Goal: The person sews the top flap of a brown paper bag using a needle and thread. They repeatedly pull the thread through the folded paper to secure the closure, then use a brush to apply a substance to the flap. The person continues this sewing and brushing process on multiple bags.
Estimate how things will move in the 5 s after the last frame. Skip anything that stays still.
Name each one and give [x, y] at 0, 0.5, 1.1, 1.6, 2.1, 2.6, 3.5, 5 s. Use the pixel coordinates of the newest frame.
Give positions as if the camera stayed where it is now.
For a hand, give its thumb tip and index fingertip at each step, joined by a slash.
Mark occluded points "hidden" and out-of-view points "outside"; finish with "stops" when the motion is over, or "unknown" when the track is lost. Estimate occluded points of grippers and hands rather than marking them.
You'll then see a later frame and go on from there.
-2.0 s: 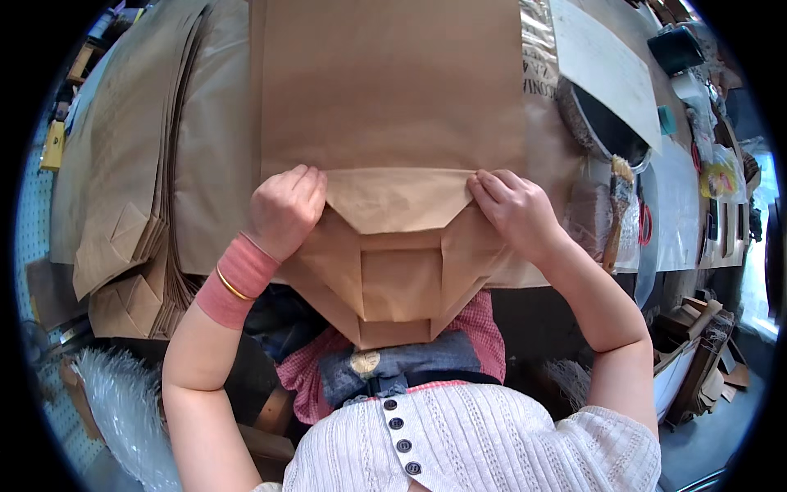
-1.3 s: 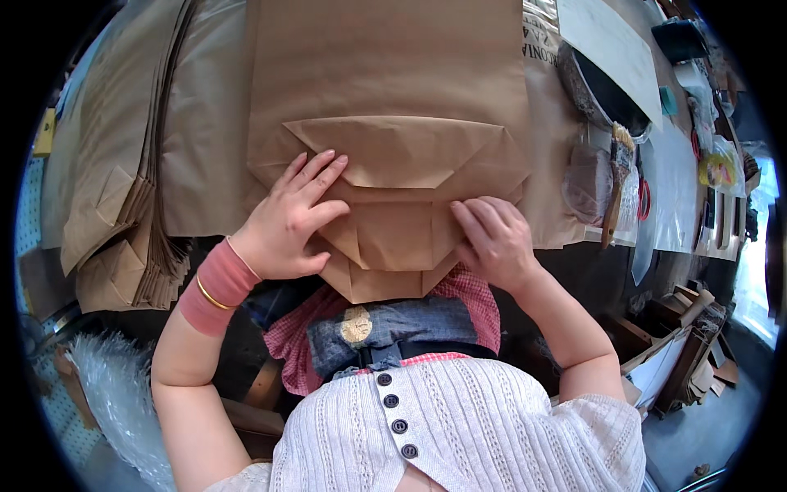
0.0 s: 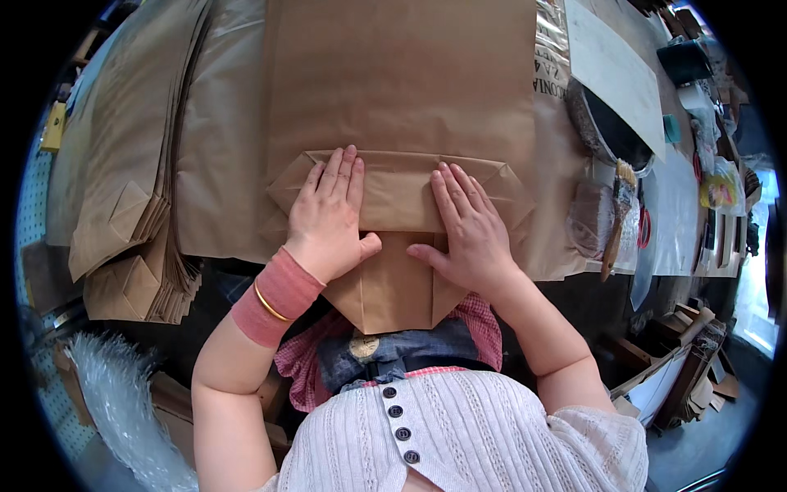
brown paper bag: [401, 117] [420, 49] [102, 112] [131, 141] stops
brown paper bag: [396, 289] [396, 289] [396, 289] [370, 137] [386, 144] [381, 143] [392, 156] [372, 160]
left hand: [364, 233]/[352, 161] [422, 190]/[430, 172] [95, 214]/[96, 190] [131, 233]/[134, 196] [293, 179]/[293, 174] [369, 250]/[364, 181] [346, 176]/[329, 152] [321, 182]/[332, 176]
right hand: [417, 242]/[441, 174] [496, 174]/[490, 148] [471, 166]/[464, 164] [492, 192]/[500, 164] [487, 183]/[484, 170] [378, 254]/[380, 186] [378, 224]/[370, 201] [340, 197]/[347, 195]

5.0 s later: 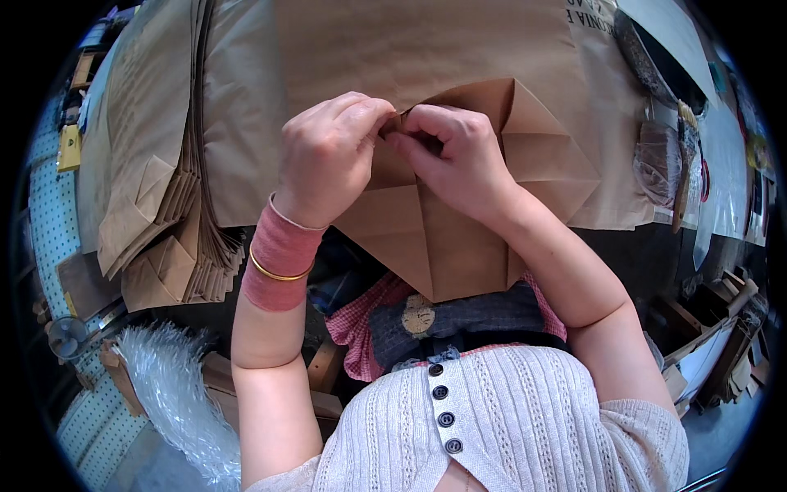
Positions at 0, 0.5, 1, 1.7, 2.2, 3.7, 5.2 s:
brown paper bag: [430, 92] [424, 89] [426, 89] [431, 93] [428, 94] [428, 110] [410, 102]
left hand: [372, 123]/[385, 114] [384, 125]/[385, 119] [389, 133]/[388, 125] [390, 134]/[389, 126] unknown
right hand: [396, 139]/[403, 136] [413, 146]/[418, 140] [444, 148]/[425, 119] [448, 156]/[431, 125] [450, 155]/[430, 122] [481, 122]/[465, 108] [431, 135]/[435, 129]

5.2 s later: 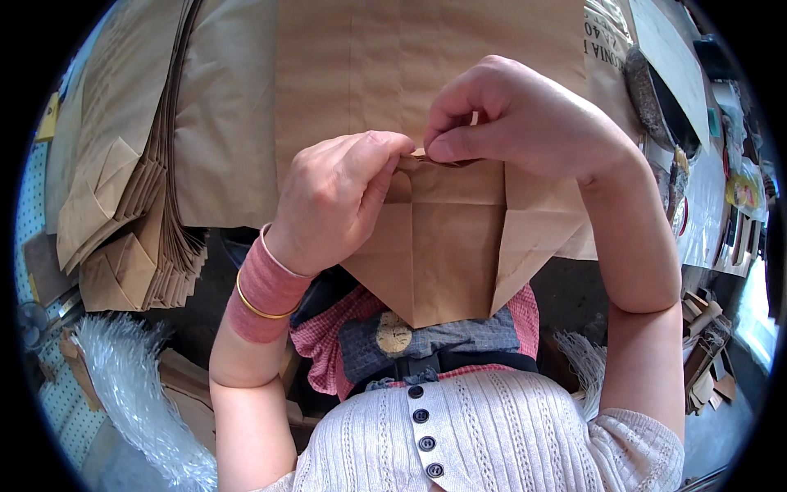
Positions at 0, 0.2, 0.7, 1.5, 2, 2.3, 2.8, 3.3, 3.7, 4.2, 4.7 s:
brown paper bag: [412, 111] [412, 112] [419, 106] [436, 103] [426, 91] [419, 89] [421, 105] [424, 119] stops
left hand: [392, 159]/[404, 144] [391, 163]/[404, 148] [392, 160]/[400, 144] [391, 163]/[396, 151] [395, 157]/[397, 142] [387, 157]/[396, 138] [389, 146]/[384, 145] [372, 136]/[370, 130] [371, 154]/[376, 145] [362, 139]/[368, 136] [360, 127]/[366, 119]
right hand: [438, 154]/[440, 147] [456, 161]/[455, 153] [459, 133]/[464, 123] [498, 135]/[512, 132] [412, 156]/[424, 152] [407, 155]/[418, 155] [418, 190]/[413, 177] [414, 202]/[404, 187] [413, 191]/[415, 179] [413, 197]/[410, 181] [405, 213]/[411, 207]

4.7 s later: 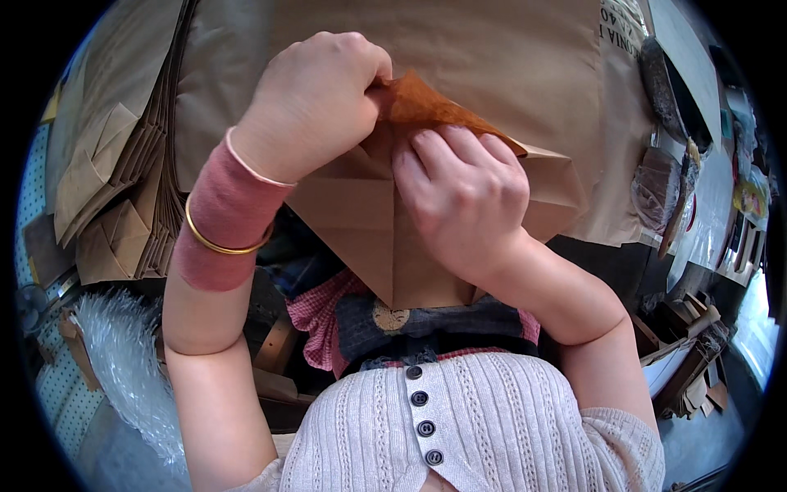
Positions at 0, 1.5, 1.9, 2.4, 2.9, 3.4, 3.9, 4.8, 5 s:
brown paper bag: [440, 86] [450, 86] [452, 75] [465, 53] [459, 52] [470, 26] [495, 4] [463, 51] [461, 48]
wooden-handled glue brush: [684, 191] [684, 191] [684, 191] [684, 191] [684, 191] [677, 192] [703, 130] [624, 151] [486, 91]
left hand: [368, 87]/[374, 81] [433, 185]/[425, 184] [343, 160]/[358, 127] [384, 149]/[429, 97] [399, 146]/[399, 105] [384, 184]/[381, 149] [384, 204]/[409, 80] [411, 205]/[401, 32] [429, 206]/[415, 36]
right hand: [411, 177]/[418, 171] [493, 243]/[504, 179] [547, 194]/[534, 141] [559, 212]/[550, 185] [547, 126]/[552, 127] [677, 223]/[678, 201] [704, 121]/[701, 123] [669, 152]/[656, 145] [447, 84]/[445, 91]

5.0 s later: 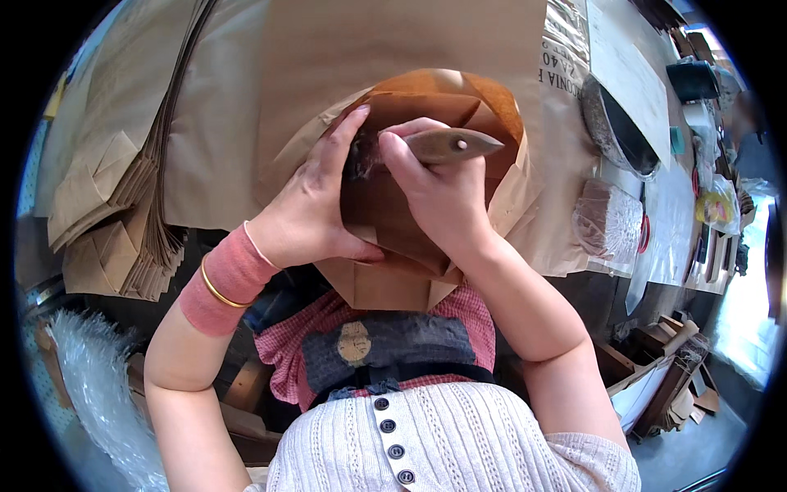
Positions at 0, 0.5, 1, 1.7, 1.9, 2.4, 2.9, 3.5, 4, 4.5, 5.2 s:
brown paper bag: [400, 111] [398, 129] [394, 134] [400, 139] [397, 139] [403, 136] [404, 129] [397, 139] [405, 137] [418, 116] [416, 119]
wooden-handled glue brush: [418, 148] [520, 194] [459, 219] [560, 190] [484, 205] [517, 222] [484, 122] [482, 125] [461, 102] [510, 224] [422, 194]
left hand: [374, 248]/[363, 103] [380, 244]/[372, 118] [327, 239]/[326, 213] [345, 182]/[339, 176] [347, 174]/[338, 166] [360, 157]/[344, 149] [405, 180]/[404, 173] [354, 160]/[347, 107] [368, 199]/[370, 125] [369, 165]/[380, 106] [368, 131]/[382, 105]
right hand: [384, 144]/[384, 150] [502, 179]/[503, 183] [464, 230]/[448, 202] [553, 193]/[548, 183] [463, 196]/[463, 199] [504, 213]/[508, 213] [519, 142]/[496, 119] [514, 136]/[483, 113] [497, 100]/[467, 87] [506, 258]/[504, 237] [420, 188]/[415, 191]

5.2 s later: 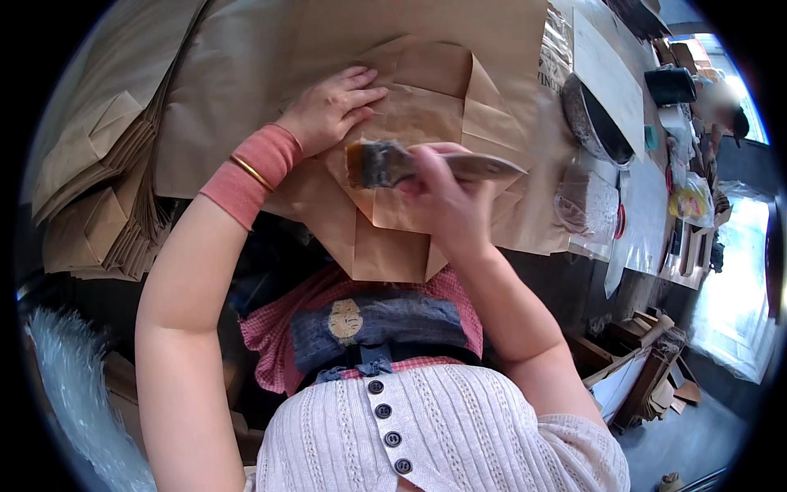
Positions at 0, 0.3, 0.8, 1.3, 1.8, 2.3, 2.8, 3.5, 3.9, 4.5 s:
brown paper bag: [412, 105] [410, 109] [412, 119] [416, 91] [402, 95] [404, 101] [411, 72] [411, 82] [416, 102] [414, 104]
wooden-handled glue brush: [424, 165] [444, 218] [469, 249] [553, 127] [477, 69] [444, 48] [556, 151] [609, 188] stops
left hand: [366, 113]/[381, 90] [368, 112]/[383, 89] [364, 110]/[381, 87] [357, 138]/[370, 113] [359, 142]/[360, 113] [363, 145]/[356, 116] [351, 142]/[348, 114] [318, 104]/[322, 96] [329, 162]/[352, 137] [318, 205]/[336, 184]
right hand: [421, 161]/[415, 165] [440, 203]/[437, 208] [464, 255]/[463, 231] [534, 124]/[531, 119] [461, 59]/[457, 65] [422, 43]/[422, 57] [545, 160]/[548, 131] [491, 143]/[487, 128] [489, 194]/[464, 159] [473, 219]/[475, 204]

